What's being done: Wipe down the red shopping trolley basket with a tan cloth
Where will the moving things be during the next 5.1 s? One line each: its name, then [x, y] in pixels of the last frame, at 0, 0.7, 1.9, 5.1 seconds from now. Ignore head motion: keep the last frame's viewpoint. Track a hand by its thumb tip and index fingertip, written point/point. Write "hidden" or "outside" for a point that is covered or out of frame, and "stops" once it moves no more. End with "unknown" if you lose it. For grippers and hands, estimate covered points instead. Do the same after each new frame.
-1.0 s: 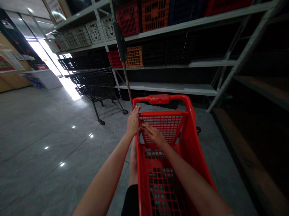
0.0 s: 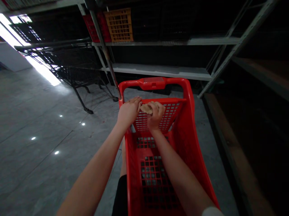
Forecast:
red shopping trolley: [158, 144] [159, 149] [157, 149] [161, 155]
tan cloth: [147, 109] [156, 116] [167, 115] [150, 123]
right hand: [148, 111]/[147, 106] [160, 118]/[158, 112] [169, 114]/[168, 111] [147, 120]/[149, 121]

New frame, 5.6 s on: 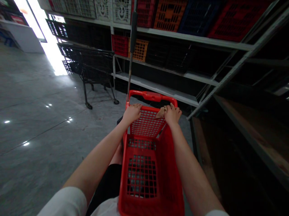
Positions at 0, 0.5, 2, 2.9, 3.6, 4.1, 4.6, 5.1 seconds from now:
red shopping trolley: [148, 147] [146, 146] [148, 144] [149, 147] [152, 142] [152, 134] [151, 122] [152, 112]
tan cloth: [161, 113] [142, 104] hidden [138, 116] [135, 134] [135, 183] [145, 134] [153, 121]
left hand: [139, 111]/[143, 106] [137, 109]/[141, 98] unknown
right hand: [166, 108]/[164, 107] [146, 100]/[141, 100] [168, 122]/[162, 118] [166, 133]/[160, 131] [146, 161]/[142, 161] [153, 153]/[153, 153] unknown

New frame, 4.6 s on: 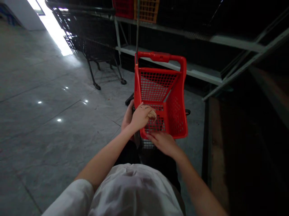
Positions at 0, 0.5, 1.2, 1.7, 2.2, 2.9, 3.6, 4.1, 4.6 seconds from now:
red shopping trolley: [159, 101] [161, 90] [153, 91] [149, 92] [148, 94] [146, 95] [152, 99] [156, 91] [156, 91]
tan cloth: [152, 114] [161, 100] [140, 80] [154, 95] [118, 92] [123, 79] [152, 97] [151, 90] [153, 82]
left hand: [147, 115]/[155, 114] [158, 102]/[160, 102] [139, 82]/[140, 80] [149, 95]/[152, 92] [118, 99]/[119, 92] [116, 84]/[123, 75] [136, 101]/[152, 93] [163, 109]/[168, 91] [148, 90]/[151, 83]

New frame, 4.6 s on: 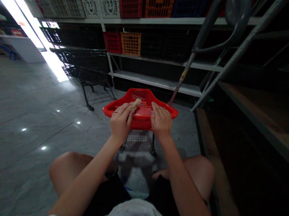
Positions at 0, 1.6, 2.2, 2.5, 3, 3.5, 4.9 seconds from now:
red shopping trolley: [140, 111] [140, 115] [136, 119] [134, 120] [134, 120] [131, 120] [137, 117]
tan cloth: [136, 104] [157, 127] [134, 119] [171, 126] [151, 128] [157, 107] [143, 129]
left hand: [132, 111]/[134, 105] [156, 130]/[153, 132] [128, 118]/[132, 116] [167, 130]/[171, 124] [147, 125]/[155, 124] [158, 105]/[160, 105] [148, 131]/[154, 126]
right hand: [153, 112]/[152, 103] [166, 113]/[164, 105] [165, 113]/[165, 104] [172, 112]/[167, 102] [168, 115]/[163, 105] [167, 115]/[162, 106] [169, 114]/[163, 106]

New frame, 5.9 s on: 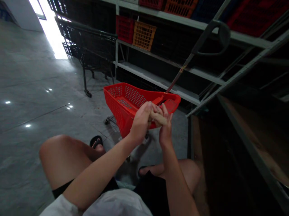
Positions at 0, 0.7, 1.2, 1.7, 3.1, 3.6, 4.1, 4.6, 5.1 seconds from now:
red shopping trolley: [135, 107] [135, 107] [134, 106] [134, 106] [130, 99] [138, 105] [131, 101] [129, 103] [124, 102]
tan cloth: [158, 118] [157, 123] [151, 109] [166, 113] [149, 105] [163, 120] [148, 114] [126, 116] [128, 115]
left hand: [154, 104]/[158, 113] [153, 117]/[159, 112] [136, 112]/[140, 110] [120, 110]/[127, 113] [126, 94]/[130, 93] [142, 103]/[146, 101] [128, 93]/[129, 96] [117, 102]/[114, 113] [119, 110]/[122, 111]
right hand: [165, 112]/[158, 104] [155, 124]/[156, 113] [153, 112]/[146, 107] [166, 105]/[160, 102] [147, 108]/[145, 102] [168, 109]/[163, 109] [150, 112]/[145, 111] [132, 114]/[128, 111] [135, 108]/[133, 106]

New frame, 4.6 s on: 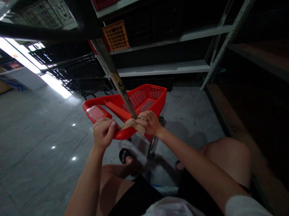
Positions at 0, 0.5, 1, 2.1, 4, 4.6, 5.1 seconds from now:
red shopping trolley: [133, 109] [126, 112] [131, 113] [134, 115] [123, 130] [123, 128] [122, 126]
tan cloth: [135, 125] [137, 121] [152, 119] [149, 143] hidden [114, 145] [135, 136]
left hand: [114, 121]/[118, 131] [120, 128]/[125, 126] [133, 121]/[132, 119] [127, 117]/[126, 120] unknown
right hand: [139, 121]/[134, 119] [140, 112]/[137, 110] [158, 109]/[154, 107] [156, 148]/[156, 142] [113, 137]/[113, 128] [109, 137]/[108, 129] [139, 133]/[136, 127]

